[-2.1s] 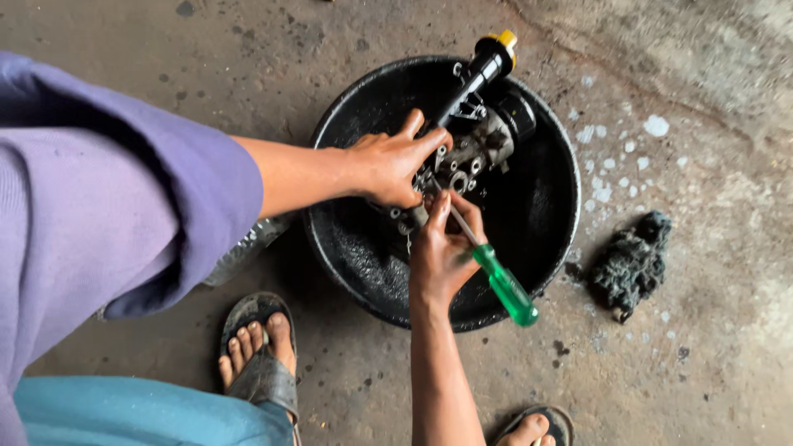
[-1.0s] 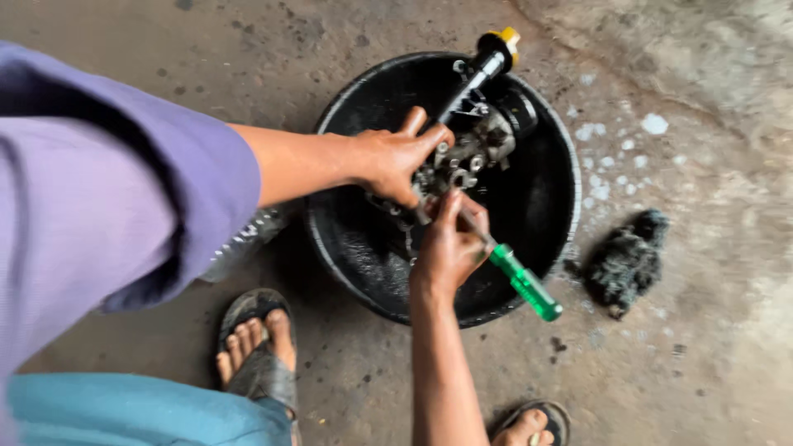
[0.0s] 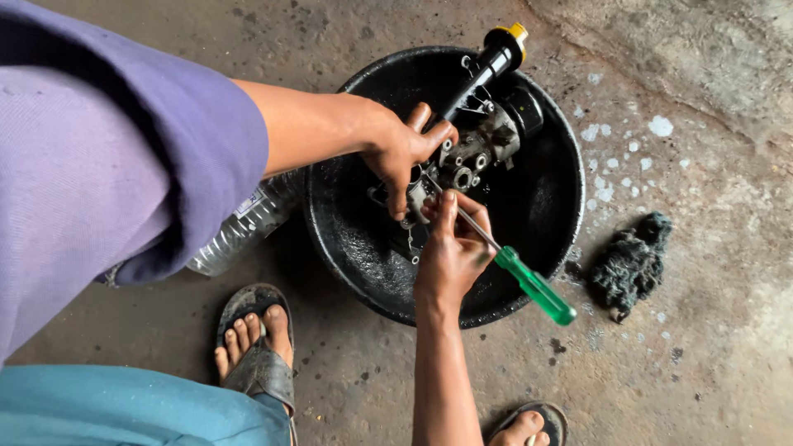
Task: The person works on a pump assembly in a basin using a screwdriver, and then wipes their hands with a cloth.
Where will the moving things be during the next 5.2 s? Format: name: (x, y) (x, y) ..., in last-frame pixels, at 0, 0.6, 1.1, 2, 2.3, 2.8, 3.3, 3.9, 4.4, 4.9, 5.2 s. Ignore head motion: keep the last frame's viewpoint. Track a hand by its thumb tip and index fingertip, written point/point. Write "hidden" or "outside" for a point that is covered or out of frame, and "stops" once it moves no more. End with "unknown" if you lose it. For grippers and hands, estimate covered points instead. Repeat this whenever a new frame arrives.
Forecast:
green-handled screwdriver: (503, 253) (491, 261) (496, 259) (517, 260) (503, 253) (479, 246) (477, 248) (498, 249) (497, 259) (512, 260) (503, 251)
left hand: (388, 218)/(454, 136) (385, 213)/(454, 134) (384, 211)/(450, 134) (393, 201)/(449, 131) (412, 205)/(450, 132) (419, 207)/(452, 135) (417, 199)/(449, 135) (416, 209)/(449, 135) (409, 202)/(450, 137) (387, 211)/(447, 136) (389, 203)/(446, 134)
right hand: (455, 197)/(449, 199) (437, 196)/(432, 199) (443, 194)/(436, 201) (469, 195)/(468, 186) (456, 193)/(456, 187) (445, 186)/(448, 183) (443, 191)/(446, 189) (445, 193)/(442, 195) (447, 198)/(444, 200) (454, 206)/(452, 209) (447, 199)/(445, 198)

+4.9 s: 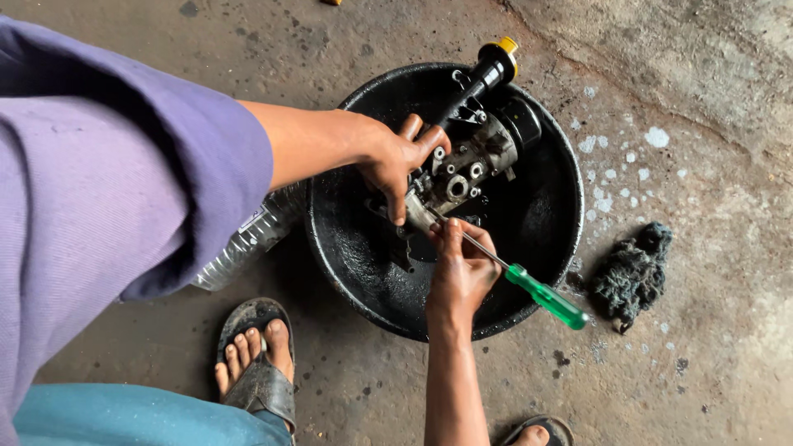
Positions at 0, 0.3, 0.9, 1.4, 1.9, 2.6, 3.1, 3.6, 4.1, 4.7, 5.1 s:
green-handled screwdriver: (512, 270) (503, 262) (499, 260) (512, 246) (508, 253) (503, 256) (502, 258) (511, 251) (510, 254) (502, 267) (509, 265)
left hand: (388, 224)/(446, 151) (391, 216)/(445, 149) (405, 214)/(447, 150) (408, 215)/(449, 148) (406, 212)/(450, 146) (402, 212)/(446, 147) (400, 211)/(445, 146) (400, 211)/(446, 147) (400, 213)/(444, 148) (398, 212)/(445, 147) (413, 220)/(445, 149)
right hand: (454, 218)/(452, 221) (446, 211)/(444, 211) (454, 196)/(450, 194) (456, 194)/(451, 194) (451, 201)/(448, 199) (451, 207)/(448, 205) (446, 211)/(447, 203) (446, 207)/(440, 205) (453, 210)/(447, 207) stops

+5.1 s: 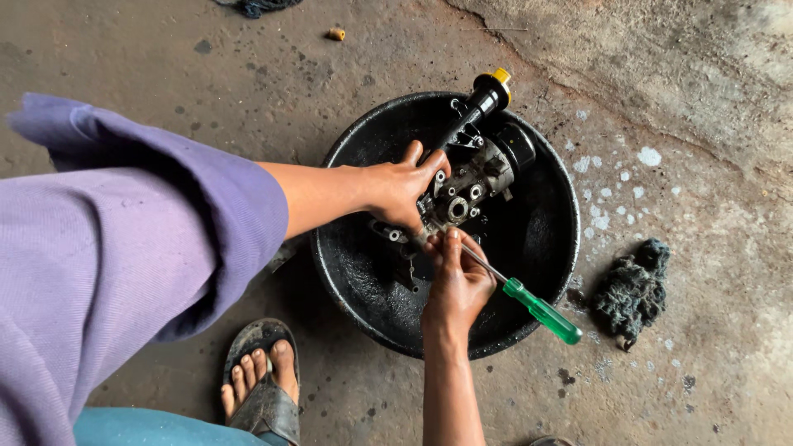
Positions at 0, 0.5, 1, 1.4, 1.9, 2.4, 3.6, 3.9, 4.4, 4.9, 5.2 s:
green-handled screwdriver: (509, 284) (515, 286) (517, 289) (529, 272) (509, 274) (506, 275) (479, 263) (473, 251) (477, 253) (519, 278) (529, 278)
left hand: (415, 241)/(445, 172) (411, 224)/(441, 172) stops
right hand: (453, 233)/(449, 230) (459, 233)/(462, 224) (468, 228)/(467, 216) (503, 200)/(500, 181) (463, 214)/(499, 183) (512, 207)/(501, 186) (438, 221)/(504, 160) (436, 225)/(495, 159) (437, 230)/(496, 162) (504, 210)/(498, 196) (508, 213)/(502, 202)

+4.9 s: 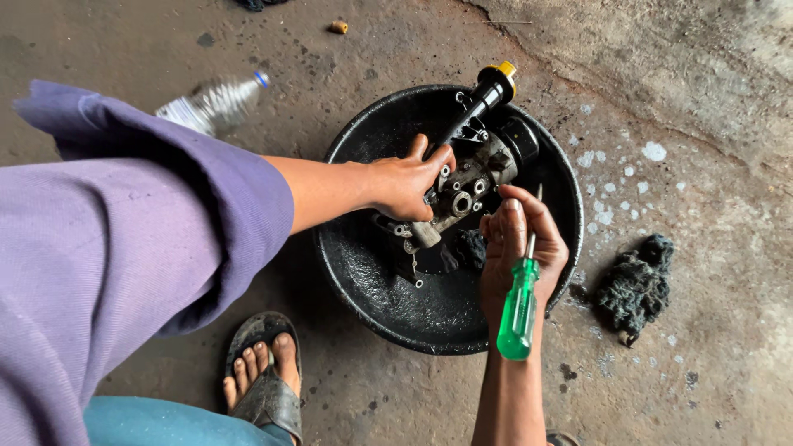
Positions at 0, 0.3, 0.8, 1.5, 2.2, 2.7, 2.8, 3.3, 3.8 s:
green-handled screwdriver: (525, 273) (535, 273) (557, 267) (517, 262) (501, 268) (492, 276) (485, 278) (477, 282) (465, 288)
left hand: (420, 219)/(448, 166) (421, 219)/(448, 165) (420, 217)/(446, 164) (403, 238)/(459, 165) (401, 242)/(456, 165) (402, 242)/(457, 162) (401, 240)/(456, 164) (405, 242)/(458, 166) (407, 239)/(456, 164)
right hand: (510, 203)/(504, 189) (514, 206)/(508, 195) (552, 210)/(511, 188) (463, 215)/(463, 202) (444, 218)/(443, 213) (439, 221)/(439, 215) (439, 221)/(437, 214) (440, 223)/(439, 217) (433, 225)/(433, 219)

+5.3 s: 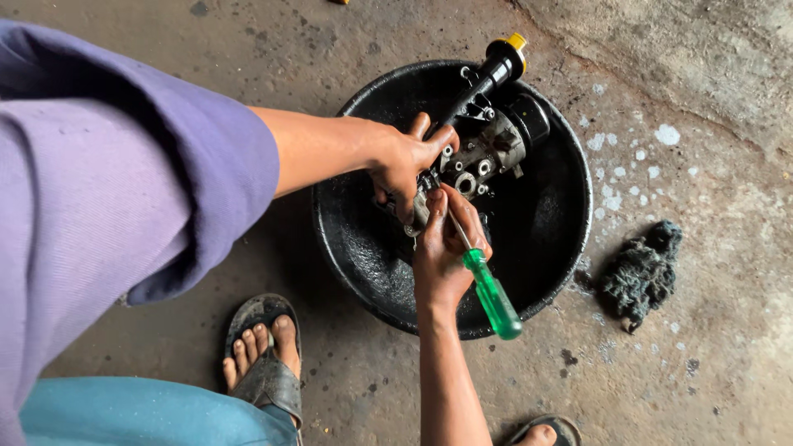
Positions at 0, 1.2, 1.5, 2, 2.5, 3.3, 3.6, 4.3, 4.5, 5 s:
green-handled screwdriver: (475, 259) (483, 242) (489, 228) (497, 238) (491, 217) (493, 191) (536, 199) (545, 176) (543, 190) (550, 172)
left hand: (400, 222)/(454, 150) (401, 231)/(460, 134) (404, 231)/(466, 126) (416, 222)/(440, 100) (427, 203)/(430, 123) (427, 202)/(428, 129) (449, 179)/(422, 125) (443, 113)/(447, 146) (446, 110)/(452, 150) (446, 112)/(450, 153)
right hand: (438, 195)/(441, 187) (443, 187)/(444, 178) (435, 187)/(435, 179) (444, 188)/(447, 173) (449, 165)/(452, 154) (458, 152)/(462, 141) (483, 155)/(483, 144) (474, 157)/(470, 148) (473, 159)/(473, 147) (477, 153)/(476, 143)

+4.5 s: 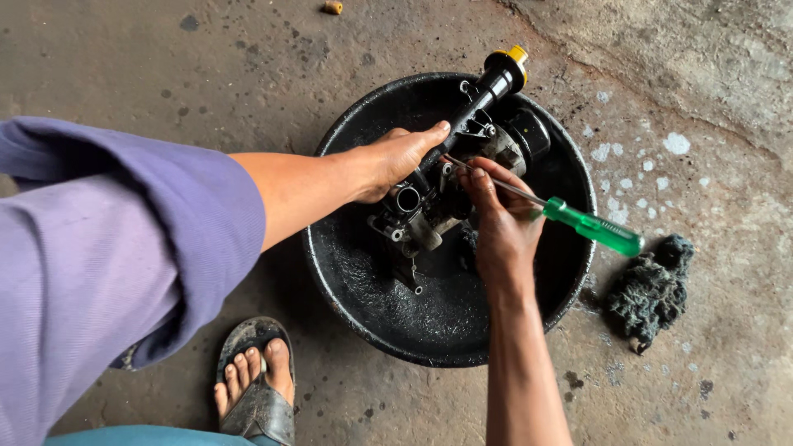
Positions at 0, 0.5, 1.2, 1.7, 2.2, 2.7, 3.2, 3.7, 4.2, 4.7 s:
green-handled screwdriver: (548, 206) (555, 188) (561, 184) (559, 189) (557, 192) (569, 183) (560, 193) (558, 204) (523, 222) (524, 223)
left hand: (447, 121)/(454, 161) (448, 123)/(451, 164) (451, 124)/(451, 162) (448, 128)/(449, 168) (450, 128)/(451, 165) (454, 126)/(454, 164) (455, 125)/(453, 166) (455, 127)/(454, 160) (472, 137)/(442, 160) (473, 143)/(444, 160)
right hand: (476, 173)/(476, 160) (480, 166)/(479, 156) (479, 165)/(477, 157) (480, 168)/(476, 159) (485, 166)/(482, 157) (486, 166)/(482, 157) (487, 165)/(483, 156) (483, 170)/(481, 157) (491, 168)/(494, 157) (497, 161)/(494, 151)

